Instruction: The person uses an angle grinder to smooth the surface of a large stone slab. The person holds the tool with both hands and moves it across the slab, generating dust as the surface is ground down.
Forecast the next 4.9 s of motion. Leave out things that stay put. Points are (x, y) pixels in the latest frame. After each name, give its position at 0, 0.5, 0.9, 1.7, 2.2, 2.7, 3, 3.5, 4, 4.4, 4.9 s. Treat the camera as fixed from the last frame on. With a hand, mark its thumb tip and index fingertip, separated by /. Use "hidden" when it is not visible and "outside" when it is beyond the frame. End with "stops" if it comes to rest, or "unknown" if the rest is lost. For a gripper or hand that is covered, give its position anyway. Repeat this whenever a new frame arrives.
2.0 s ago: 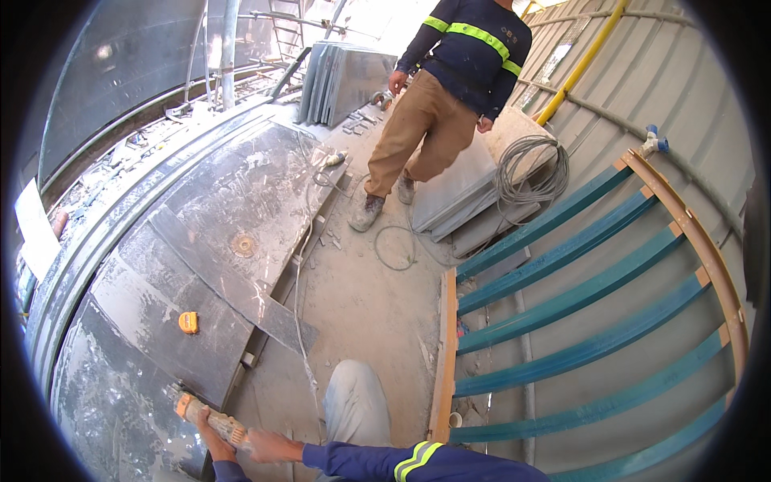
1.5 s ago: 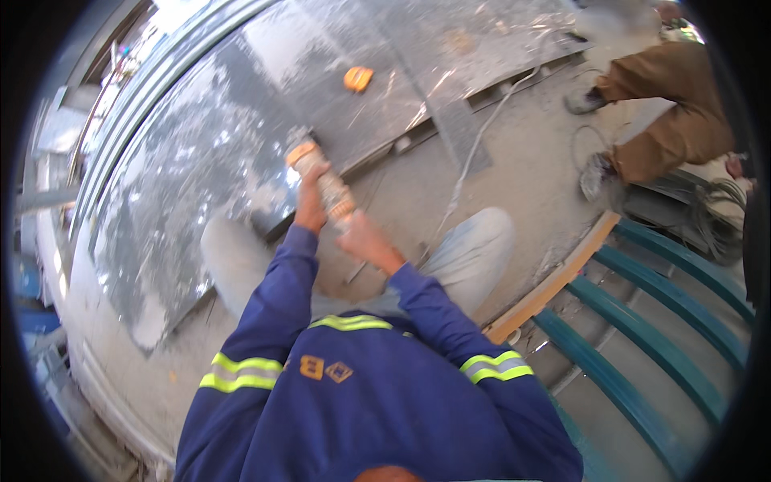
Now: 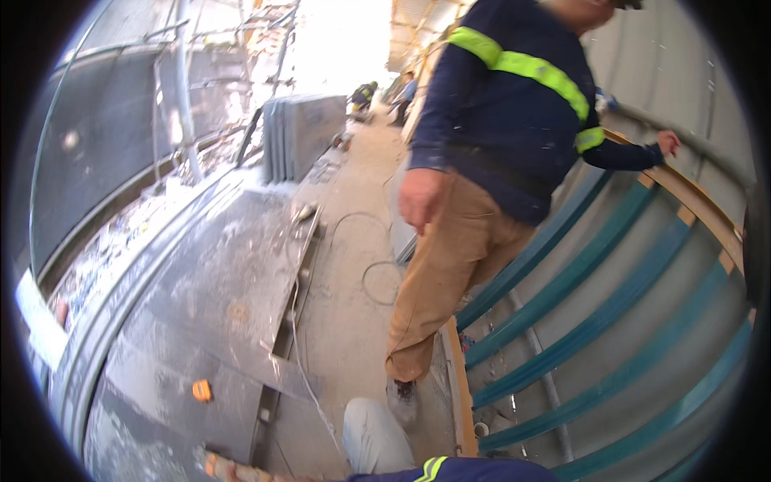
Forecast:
orange angle grinder: (231, 470) (253, 461) (247, 456) (251, 458) (246, 456) (252, 459) (251, 459) (247, 456) (249, 456) stops
left hand: (225, 452)/(233, 448) (247, 449)/(253, 450) (243, 444)/(248, 446) (245, 446)/(251, 448) (240, 443)/(246, 445) (246, 446)/(252, 448) (247, 448)/(253, 450) (243, 445)/(248, 447) (244, 445)/(249, 448) stops
right hand: (284, 328)/(286, 323) outside/(303, 478) outside/(296, 474) outside/(301, 477) outside/(295, 473) outside/(303, 476) outside/(302, 477) outside/(296, 472) outside/(296, 472) outside/(308, 474) outside/(305, 476)

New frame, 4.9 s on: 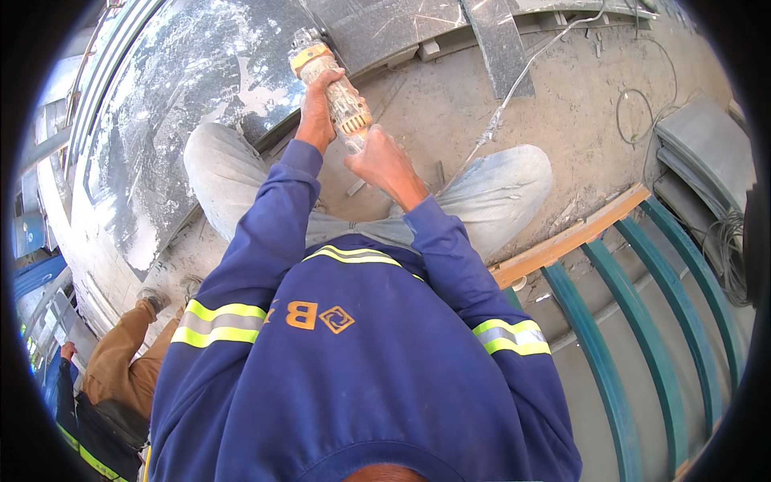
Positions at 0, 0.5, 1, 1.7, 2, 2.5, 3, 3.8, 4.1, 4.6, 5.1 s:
right hand: (356, 157)/(373, 145) (353, 154)/(368, 142) (355, 154)/(369, 144) (355, 151)/(370, 148) (359, 166)/(375, 155) (355, 159)/(372, 151) (356, 156)/(371, 149) (358, 165)/(374, 157) (357, 156)/(370, 153) (363, 165)/(375, 165) (362, 163)/(377, 160)

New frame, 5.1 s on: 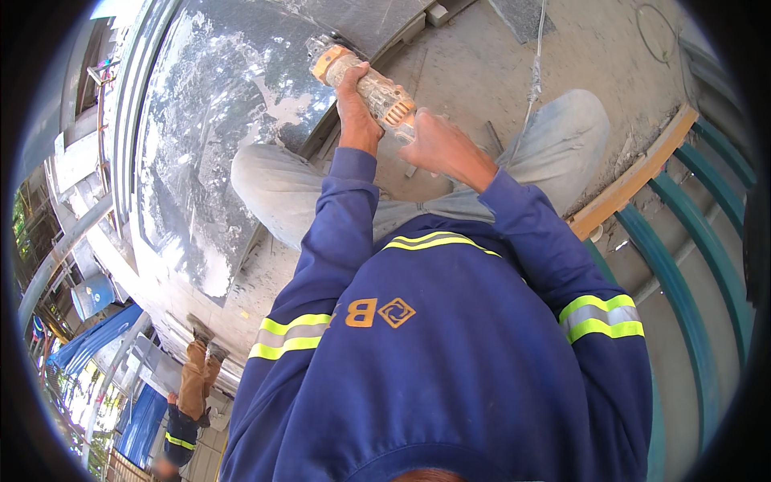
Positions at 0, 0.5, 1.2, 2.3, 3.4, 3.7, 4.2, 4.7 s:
orange angle grinder: (364, 87) (363, 88) (368, 92) (362, 86) (359, 85) (375, 98) (366, 88) (330, 72)
left hand: (363, 66)/(368, 68) (362, 66)/(367, 69) (368, 71)/(373, 74) (362, 66)/(366, 68) (359, 64)/(363, 66) (374, 77)/(376, 77) (365, 67)/(369, 68) (317, 50)/(333, 49)
right hand: (412, 144)/(426, 137) (414, 146)/(425, 140) (417, 152)/(431, 147) (412, 150)/(421, 140) (411, 148)/(417, 138) (426, 161)/(435, 148) (418, 151)/(424, 137) (390, 139)/(405, 116)

